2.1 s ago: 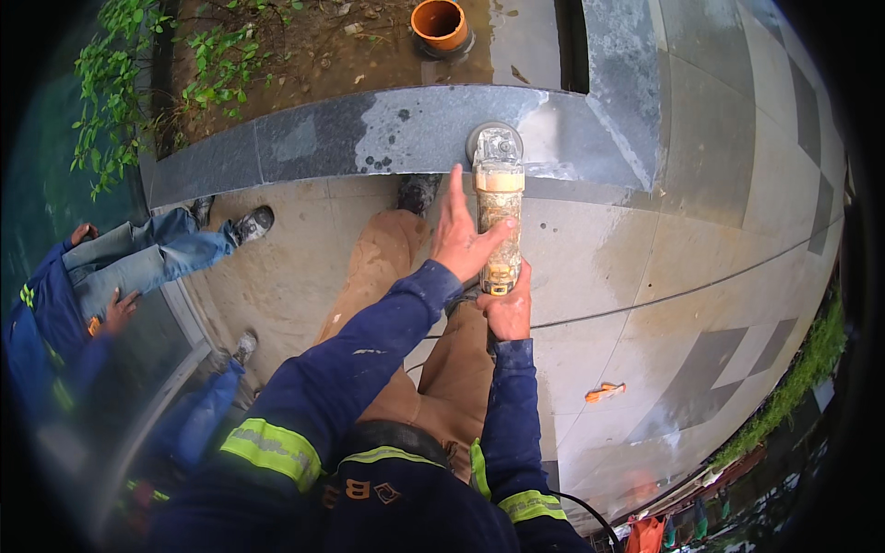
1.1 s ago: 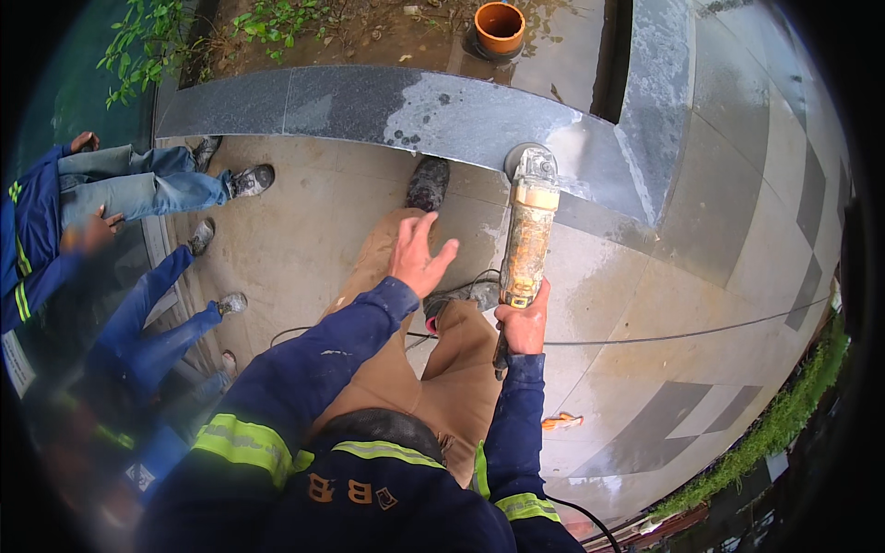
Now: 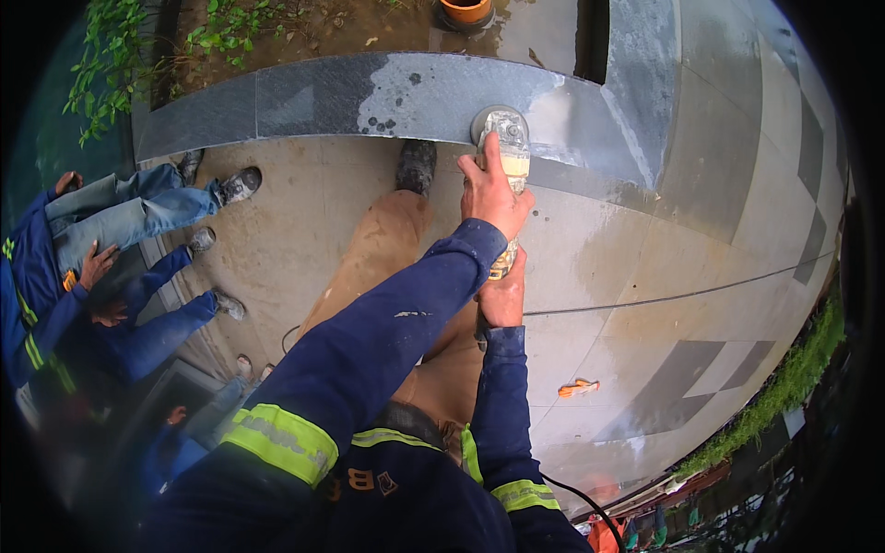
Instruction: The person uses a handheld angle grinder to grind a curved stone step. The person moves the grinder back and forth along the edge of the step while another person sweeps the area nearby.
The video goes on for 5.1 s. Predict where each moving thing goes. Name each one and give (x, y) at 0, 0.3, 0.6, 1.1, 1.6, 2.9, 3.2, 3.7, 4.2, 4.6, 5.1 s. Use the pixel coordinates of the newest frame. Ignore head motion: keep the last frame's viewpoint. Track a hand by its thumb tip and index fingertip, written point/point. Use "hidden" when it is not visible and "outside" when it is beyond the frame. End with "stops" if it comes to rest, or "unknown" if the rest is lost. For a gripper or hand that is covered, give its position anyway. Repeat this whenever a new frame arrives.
dusty yellow corded angle grinder: (507, 195) (502, 204) (497, 205) (493, 196) (497, 200) (486, 199) (493, 192) (510, 194) (499, 208) stops
left hand: (521, 196)/(488, 134) (518, 205)/(485, 146) (515, 206)/(479, 146) (511, 197)/(474, 137) (516, 202)/(480, 143) (503, 198)/(465, 140) (510, 193)/(472, 135) (525, 196)/(493, 133) (515, 210)/(483, 151) (518, 215)/(487, 156) (516, 217)/(484, 159)
right hand: (474, 279)/(509, 245) (466, 287)/(503, 252) (463, 292)/(501, 254) (464, 284)/(499, 245) (465, 286)/(502, 250) (464, 282)/(499, 244) (469, 276)/(505, 240) (475, 277)/(512, 245) (467, 293)/(503, 256) (473, 294)/(509, 261) (466, 296)/(504, 260)

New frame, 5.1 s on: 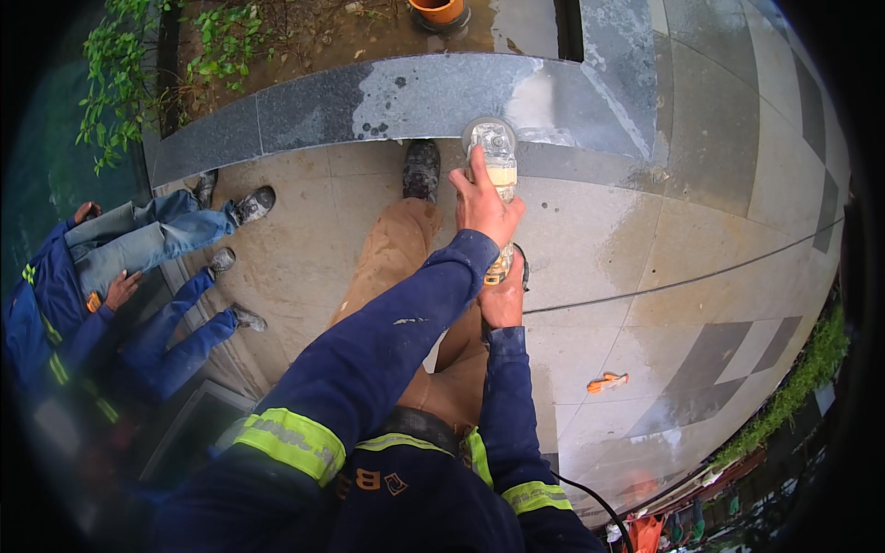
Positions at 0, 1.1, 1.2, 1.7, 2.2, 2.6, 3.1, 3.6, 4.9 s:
left hand: (513, 202)/(474, 148) (499, 201)/(459, 148) (499, 209)/(461, 157) (497, 203)/(457, 151) (507, 186)/(467, 132) (514, 204)/(477, 148) (505, 208)/(466, 153) (509, 198)/(473, 141) (515, 196)/(475, 139)

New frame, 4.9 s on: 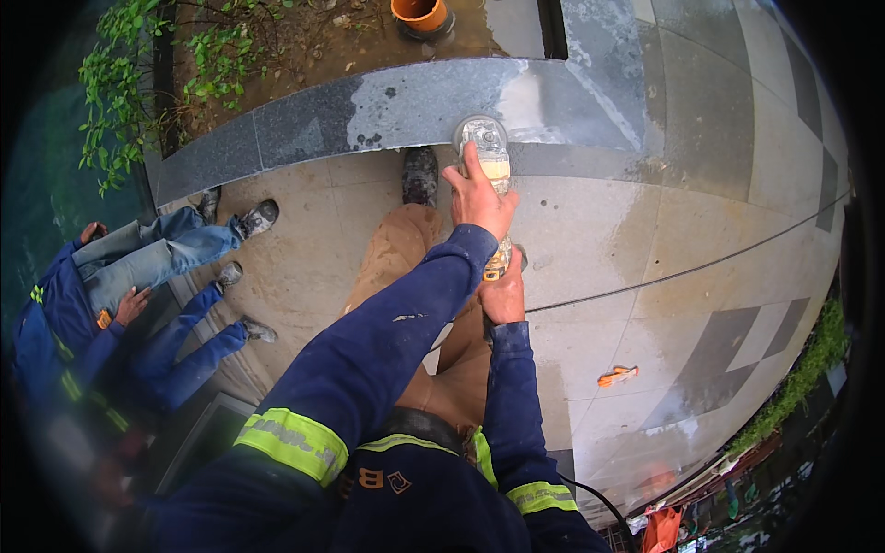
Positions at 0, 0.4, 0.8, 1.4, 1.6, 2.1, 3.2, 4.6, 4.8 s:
dusty yellow corded angle grinder: (492, 198) (486, 196) (493, 186) (486, 189) (496, 189) (497, 183) (491, 173) (495, 179) (487, 176)
left hand: (508, 197)/(466, 144) (502, 193)/(459, 142) (509, 187)/(467, 135) (502, 187)/(459, 137) (510, 186)/(468, 135) (512, 180)/(471, 128) (508, 171)/(465, 118) (507, 176)/(463, 124) (506, 175)/(460, 123)
right hand: (473, 282)/(506, 244) (470, 278)/(505, 238) (474, 270)/(508, 234) (471, 272)/(502, 235) (475, 273)/(507, 236) (478, 266)/(512, 228) stops

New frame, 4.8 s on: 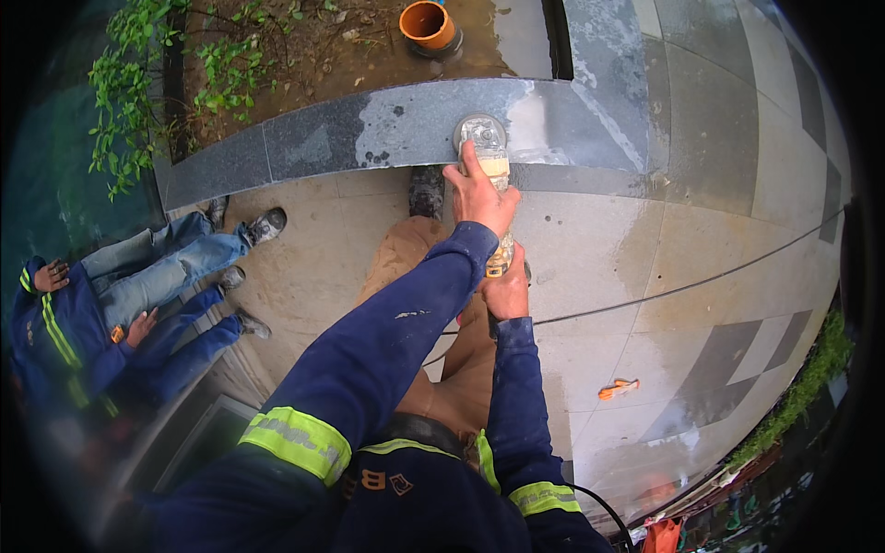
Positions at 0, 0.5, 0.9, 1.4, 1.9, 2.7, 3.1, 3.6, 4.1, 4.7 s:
dusty yellow corded angle grinder: (492, 195) (483, 203) (512, 207) (505, 207) (488, 217) (510, 227) (501, 226) (508, 229) stops
left hand: (511, 195)/(466, 143) (500, 199)/(456, 151) (524, 206)/(484, 154) (518, 205)/(475, 154) (507, 212)/(463, 163) (522, 226)/(487, 176) stops
right hand: (478, 281)/(510, 243) (474, 287)/(503, 246) (489, 290)/(522, 253) (486, 291)/(518, 255) (478, 299)/(508, 259) (484, 305)/(517, 270) stops

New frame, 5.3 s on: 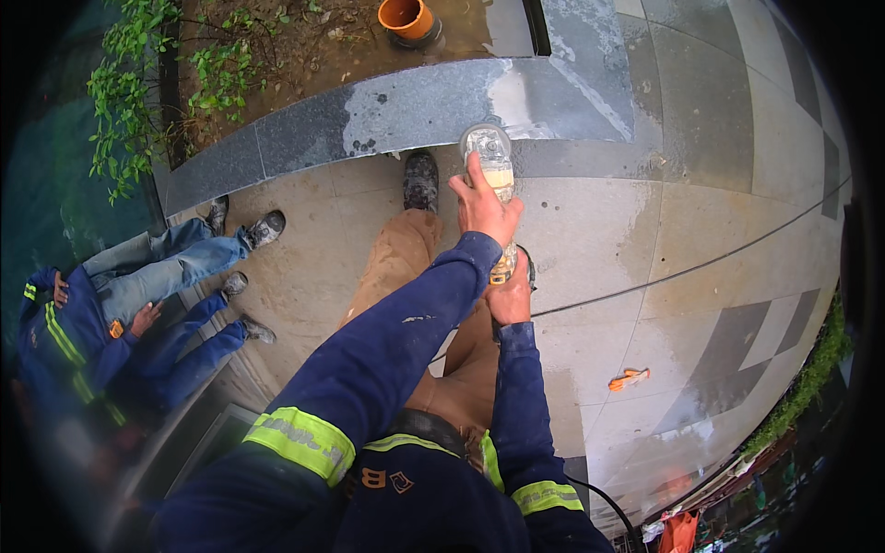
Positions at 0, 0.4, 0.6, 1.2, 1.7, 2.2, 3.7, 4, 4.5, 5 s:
dusty yellow corded angle grinder: (498, 203) (495, 201) (484, 206) (491, 210) (500, 215) (494, 214) (540, 215) (525, 216) (536, 216) (537, 216)
left hand: (511, 202)/(470, 154) (509, 200)/(466, 152) (503, 204)/(460, 157) (505, 206)/(463, 158) (512, 214)/(474, 165) (510, 214)/(471, 164) (555, 217)/(523, 163) (541, 216)/(506, 166) (551, 217)/(517, 165) (550, 218)/(520, 164)
right hand: (482, 286)/(515, 249) (479, 283)/(510, 245) (477, 289)/(506, 251) (475, 291)/(507, 253) (481, 295)/(515, 260) (479, 294)/(510, 258) (508, 291)/(545, 260) stops

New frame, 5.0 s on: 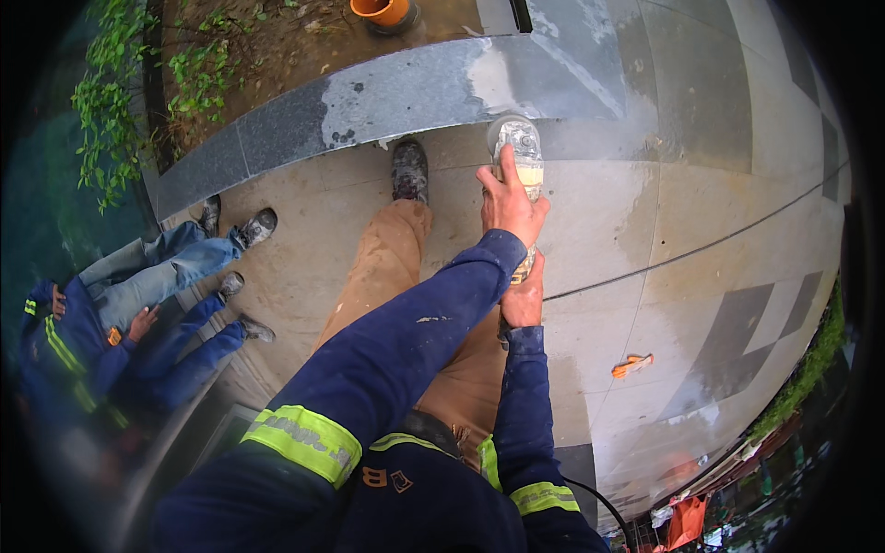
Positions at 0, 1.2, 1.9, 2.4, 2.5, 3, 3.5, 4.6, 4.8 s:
dusty yellow corded angle grinder: (524, 200) (526, 196) (518, 197) (512, 186) (508, 190) (506, 193) (514, 189) (493, 192) (508, 188)
left hand: (538, 201)/(503, 146) (539, 198)/(506, 142) (534, 196)/(499, 142) (529, 187)/(492, 133) (526, 189)/(487, 136) (525, 192)/(487, 139) (528, 189)/(493, 134) (512, 192)/(468, 140) (523, 188)/(482, 135)
right hand: (494, 279)/(532, 245) (495, 275)/(531, 244) (490, 277)/(525, 244) (487, 272)/(521, 238) stops

